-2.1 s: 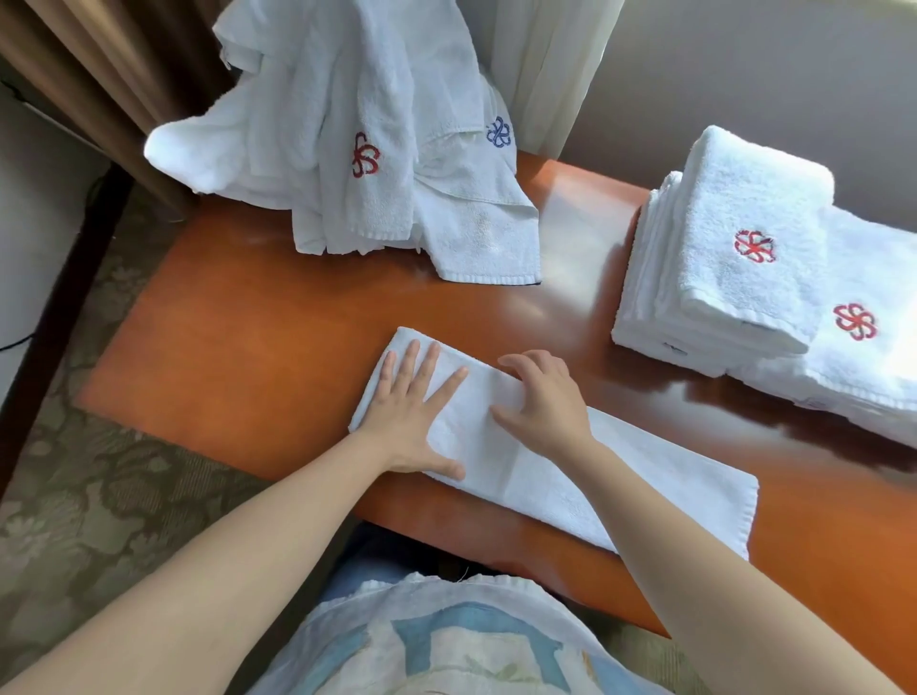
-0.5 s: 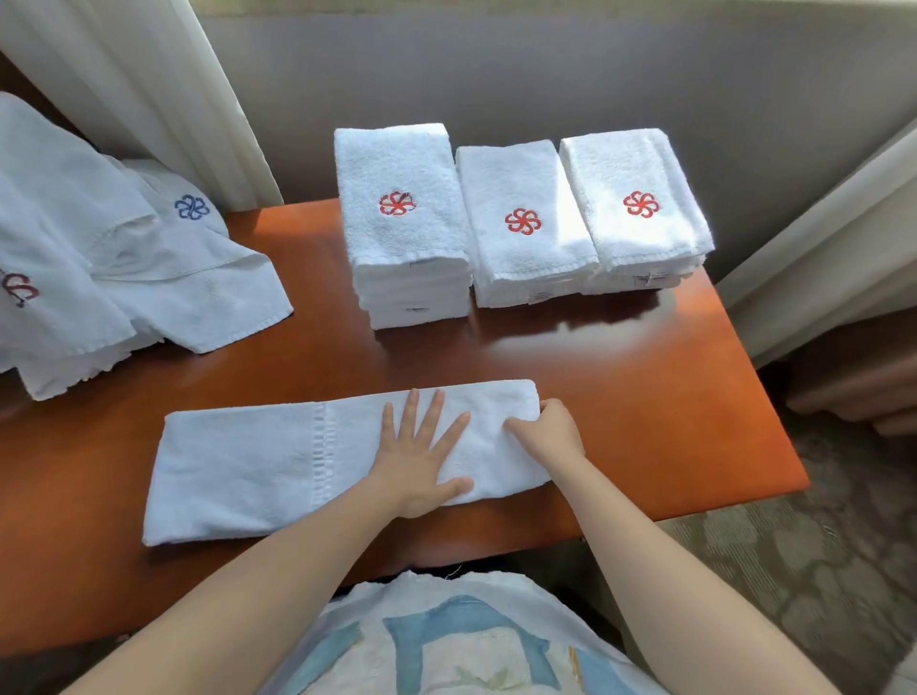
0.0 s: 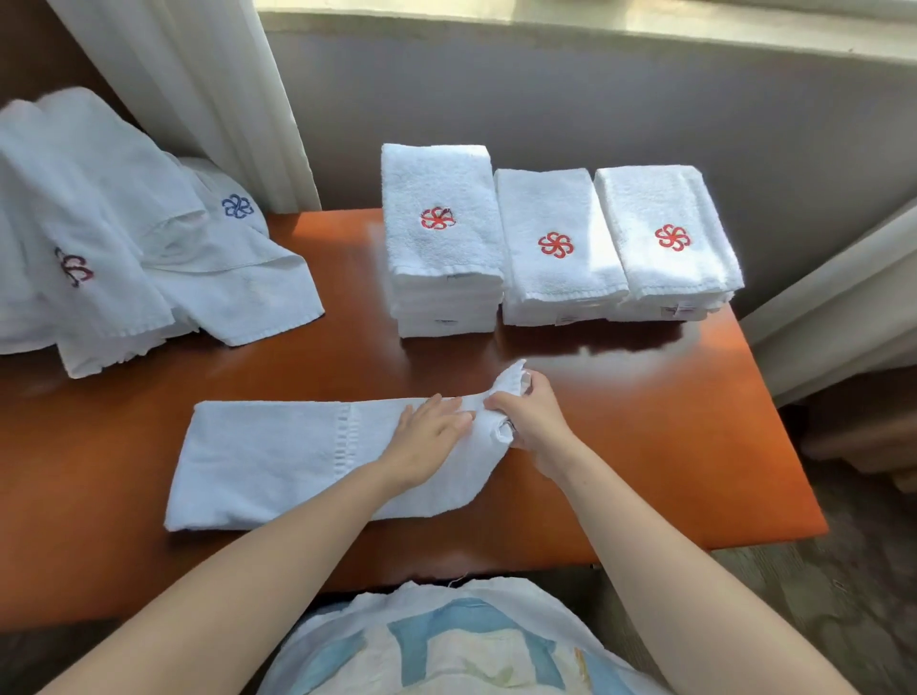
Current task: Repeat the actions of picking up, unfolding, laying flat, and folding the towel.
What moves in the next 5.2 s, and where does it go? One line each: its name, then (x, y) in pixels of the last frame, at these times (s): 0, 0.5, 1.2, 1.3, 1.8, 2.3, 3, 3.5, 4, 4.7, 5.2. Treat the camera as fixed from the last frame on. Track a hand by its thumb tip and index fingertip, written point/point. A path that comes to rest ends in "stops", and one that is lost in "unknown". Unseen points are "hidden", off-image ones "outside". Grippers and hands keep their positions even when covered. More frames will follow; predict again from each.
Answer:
white towel with blue flower: (351, 459) (292, 471) (248, 455) (264, 454) (253, 466) (270, 464) (276, 442) (304, 448) (299, 450) (294, 463) (282, 467)
left hand: (464, 411)/(476, 407) (304, 355)/(339, 375) (156, 403)/(201, 426) (185, 429)/(195, 440) (177, 444)/(159, 468) (257, 481)/(280, 425) (255, 477)/(260, 396) (265, 479)/(260, 434) (292, 487)/(286, 422) (256, 462)/(257, 413) (227, 463)/(256, 377)
right hand: (488, 403)/(501, 382) (318, 381)/(329, 355) (185, 427)/(205, 394) (199, 437)/(216, 403) (274, 463)/(283, 415) (291, 464)/(311, 415) (294, 447)/(317, 382) (337, 421)/(348, 373) (341, 467)/(369, 422) (319, 466)/(348, 412) (293, 504)/(326, 409)

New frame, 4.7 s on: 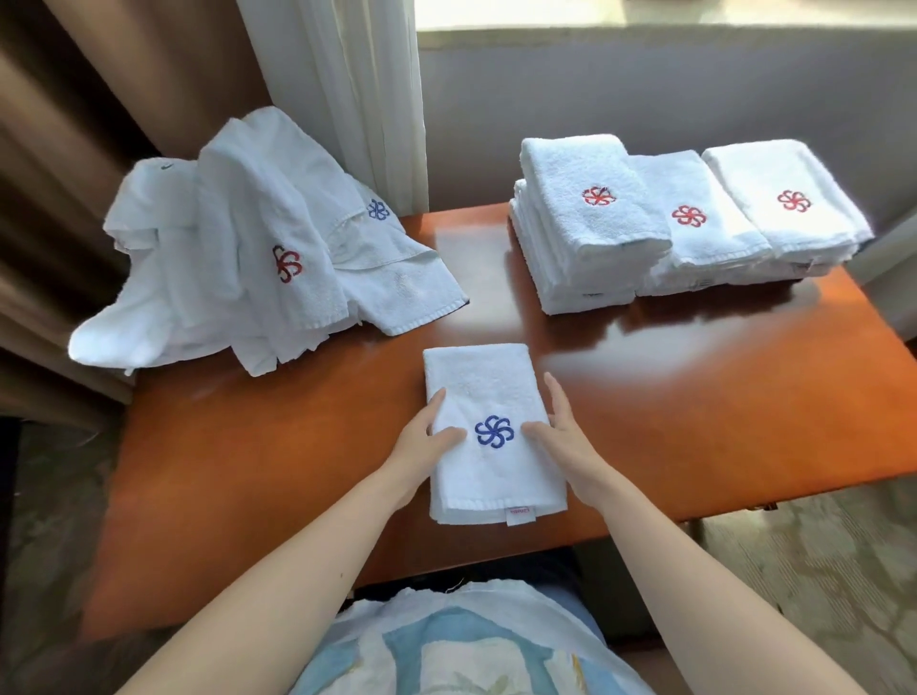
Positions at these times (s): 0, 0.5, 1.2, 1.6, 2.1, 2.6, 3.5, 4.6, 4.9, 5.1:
white towel with blue flower: (491, 430) (512, 424) (720, 269) (773, 192) (713, 186) (681, 188) stops
left hand: (461, 430)/(442, 390) (465, 423)/(471, 346) (650, 283)/(676, 192) (735, 202)/(738, 114) (698, 181)/(676, 125) (681, 201)/(680, 154) (699, 236)/(677, 188) (343, 346)/(303, 295) (263, 314)/(226, 260) (249, 290)/(218, 237)
right hand: (524, 428)/(536, 378) (549, 450)/(550, 367) (791, 306)/(785, 200) (854, 202)/(824, 119) (772, 185)/(751, 123) (739, 209)/(719, 154) (747, 222)/(729, 193) (417, 306)/(371, 264) (323, 277)/(277, 236) (287, 250)/(258, 214)

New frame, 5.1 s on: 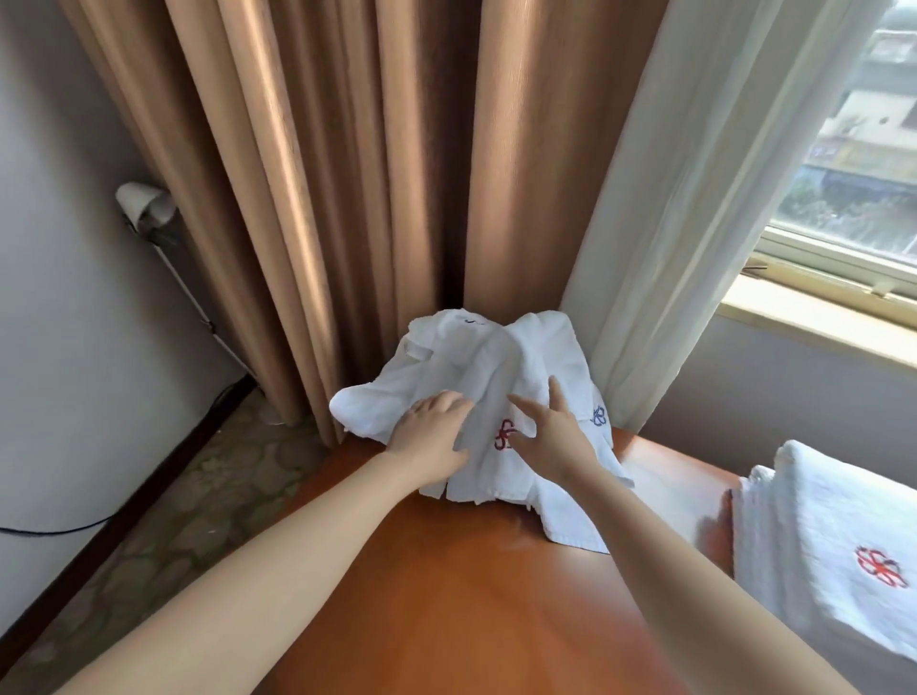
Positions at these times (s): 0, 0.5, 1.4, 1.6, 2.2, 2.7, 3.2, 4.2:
white towel with red flower: (491, 408) (505, 416) outside outside outside outside outside outside
left hand: (467, 443)/(471, 392) (497, 410)/(487, 349) (618, 572)/(575, 561) (617, 615)/(615, 582) outside outside outside outside
right hand: (514, 432)/(509, 391) (531, 406)/(524, 399) (625, 622)/(604, 611) (668, 670)/(667, 642) outside outside outside outside

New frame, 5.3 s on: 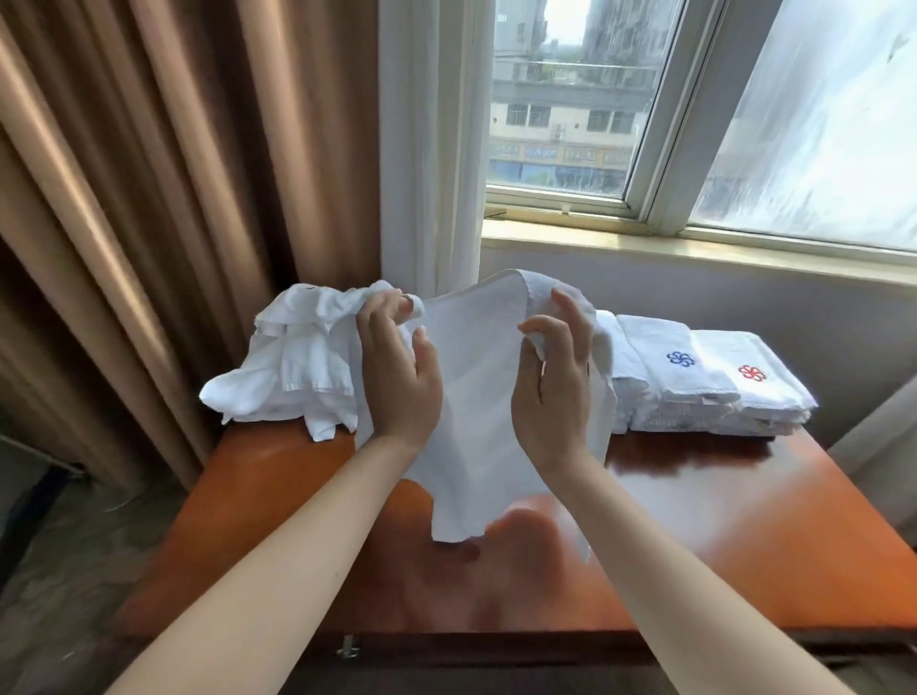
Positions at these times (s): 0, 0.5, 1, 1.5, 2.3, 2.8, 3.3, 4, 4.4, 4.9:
white towel with red flower: (480, 401) (480, 472) (440, 505) (440, 505) (505, 514) (535, 493) (593, 531) (692, 547) (661, 548) (661, 548)
left hand: (412, 329)/(402, 302) (441, 391)/(418, 341) (508, 521)/(516, 498) (563, 486)/(580, 460) (586, 435)/(584, 446) (606, 331)/(608, 339) (675, 353)/(685, 344) (783, 416)/(797, 408) (770, 461)/(780, 449) (632, 452)/(634, 443)
right hand: (534, 344)/(524, 332) (540, 419)/(527, 381) (560, 537)/(557, 509) (595, 551)/(597, 514) (621, 551)/(624, 546) (739, 451)/(731, 440) (756, 494)/(804, 462) (858, 531)/(898, 510) (819, 517)/(827, 498) (685, 470)/(669, 456)

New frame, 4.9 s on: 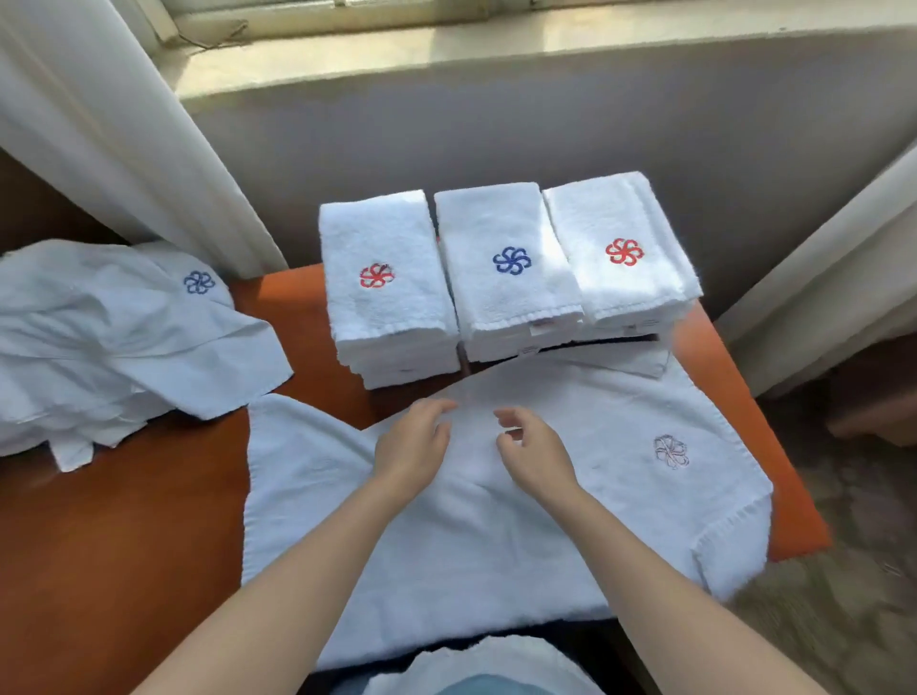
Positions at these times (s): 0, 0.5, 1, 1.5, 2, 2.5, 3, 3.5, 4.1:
white towel with red flower: (494, 516) (494, 516) (494, 516) (491, 489) (463, 499) (416, 498) (407, 514) (394, 532) (399, 536)
left hand: (442, 419)/(453, 399) (286, 463)/(298, 438) (232, 502)/(240, 494) (232, 501)/(243, 460) (197, 456)/(208, 449) (161, 415)/(164, 407) (139, 462)/(147, 452) (135, 490)/(146, 483) (180, 487)/(210, 484)
right hand: (505, 434)/(495, 410) (349, 452)/(333, 435) (301, 464)/(284, 451) (344, 460)/(327, 432) (342, 427)/(342, 421) (318, 394)/(315, 387) (312, 460)/(302, 422) (294, 483)/(287, 479) (303, 498)/(290, 506)

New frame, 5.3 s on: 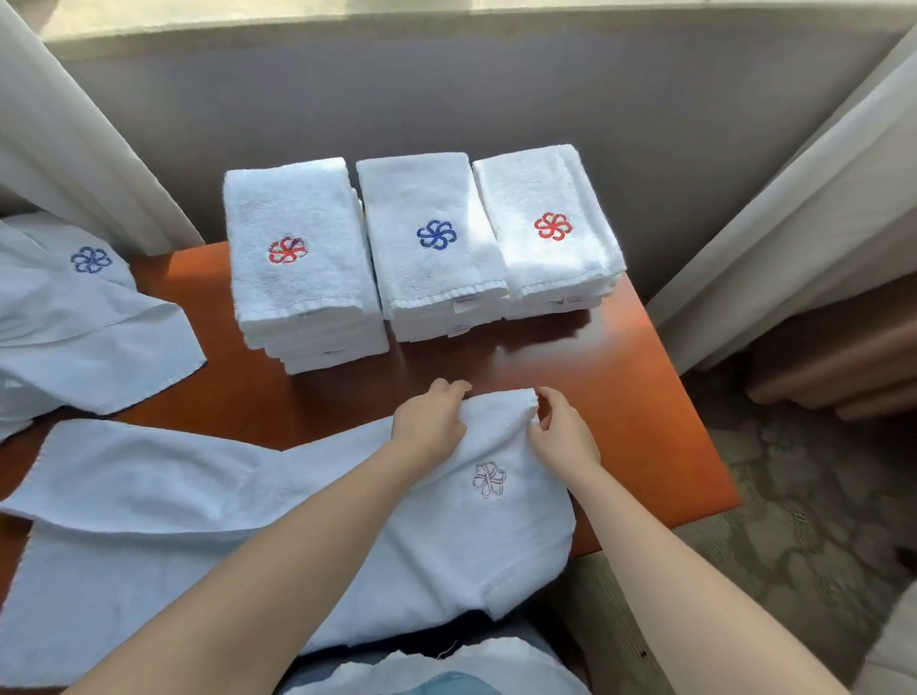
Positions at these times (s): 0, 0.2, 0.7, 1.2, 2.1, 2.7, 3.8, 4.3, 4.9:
white towel with red flower: (301, 530) (307, 523) (394, 487) (384, 483) (394, 483) (408, 489) (386, 492) (410, 489) (383, 520)
left hand: (451, 415)/(465, 385) (470, 403)/(474, 399) (520, 358)/(535, 328) (471, 386)/(483, 371) (473, 395)/(480, 377) (469, 402)/(483, 398) (517, 412)/(537, 388) (538, 383)/(536, 377) (507, 420)/(502, 389)
right hand: (536, 421)/(536, 388) (544, 412)/(534, 410) (593, 358)/(595, 339) (559, 364)/(585, 338) (565, 342)/(575, 354) (633, 335)/(633, 330) (616, 419)/(614, 414) (625, 376)/(625, 365) (677, 414)/(661, 432)

